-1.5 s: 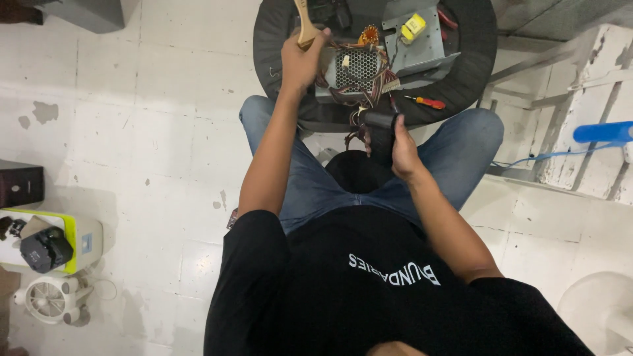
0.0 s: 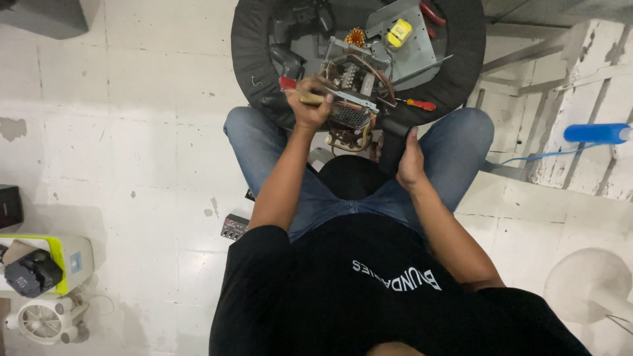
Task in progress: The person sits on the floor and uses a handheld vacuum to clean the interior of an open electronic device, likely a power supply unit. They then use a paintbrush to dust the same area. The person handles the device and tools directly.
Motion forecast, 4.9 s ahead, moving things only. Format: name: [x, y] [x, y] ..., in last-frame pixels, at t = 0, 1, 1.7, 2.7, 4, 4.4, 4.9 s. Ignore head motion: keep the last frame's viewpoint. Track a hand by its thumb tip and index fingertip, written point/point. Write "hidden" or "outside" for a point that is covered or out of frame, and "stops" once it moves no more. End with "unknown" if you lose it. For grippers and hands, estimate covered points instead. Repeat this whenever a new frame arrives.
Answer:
wooden paintbrush with red tip: [305, 94] [280, 65] [298, 51] [326, 61] [294, 45] [326, 55] [305, 44]
black handheld vacuum: [393, 138] [387, 136] [369, 105] [368, 98] [372, 105] [373, 106] [352, 67]
left hand: [336, 93]/[328, 96] [296, 78]/[302, 68] [327, 73]/[308, 58] [337, 75]/[327, 77] [312, 53]/[295, 59] [338, 69]/[328, 65] [320, 64]/[305, 65]
right hand: [418, 127]/[396, 121] [409, 125]/[390, 115] [372, 96]/[363, 89] [363, 92]/[360, 89] [370, 96]/[365, 90] [370, 97]/[364, 101] [346, 80]/[360, 65]

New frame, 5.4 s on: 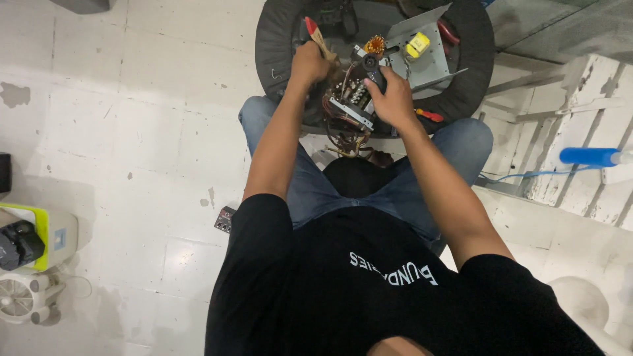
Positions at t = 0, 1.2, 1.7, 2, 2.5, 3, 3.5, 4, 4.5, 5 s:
wooden paintbrush with red tip: [320, 42] [315, 39] [303, 38] [336, 51] [361, 74] [357, 81] [389, 107] [387, 80] [403, 140] [410, 140]
black handheld vacuum: [373, 72] [369, 73] [370, 71] [375, 67] [413, 108] [402, 133] [426, 124] [431, 125] [442, 129] [434, 125]
left hand: [339, 60]/[328, 55] [336, 58]/[322, 55] [327, 50]/[314, 50] [348, 73]/[334, 66] [373, 88]/[362, 84] [370, 93]/[354, 96] [391, 117]/[390, 107] [395, 88]/[393, 71] [399, 118]/[402, 115] [413, 116]/[412, 119]
right hand: [367, 78]/[374, 67] [363, 80]/[373, 66] [363, 78]/[372, 65] [369, 77]/[378, 68] [410, 111]/[417, 105] [399, 131]/[408, 124] [427, 127]/[431, 122] [438, 126]/[435, 122] [445, 128]/[441, 126] [437, 124]/[434, 123]

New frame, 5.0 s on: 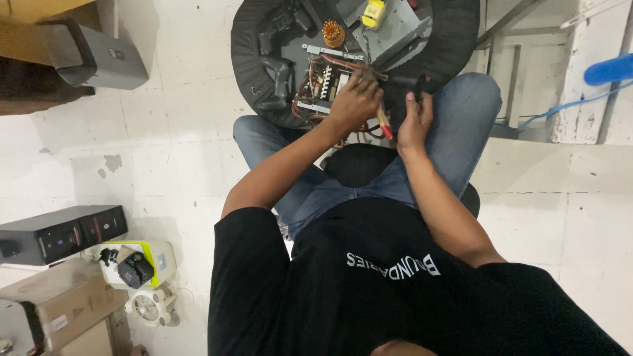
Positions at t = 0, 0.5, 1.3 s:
wooden paintbrush with red tip: [382, 118] [329, 115] [289, 81]
black handheld vacuum: [407, 93] [379, 104] [373, 105]
left hand: [378, 93]/[377, 96] [328, 110]/[334, 105] [301, 70]/[294, 76]
right hand: [408, 92]/[408, 91] [390, 98]/[384, 95] [383, 110]/[380, 95]

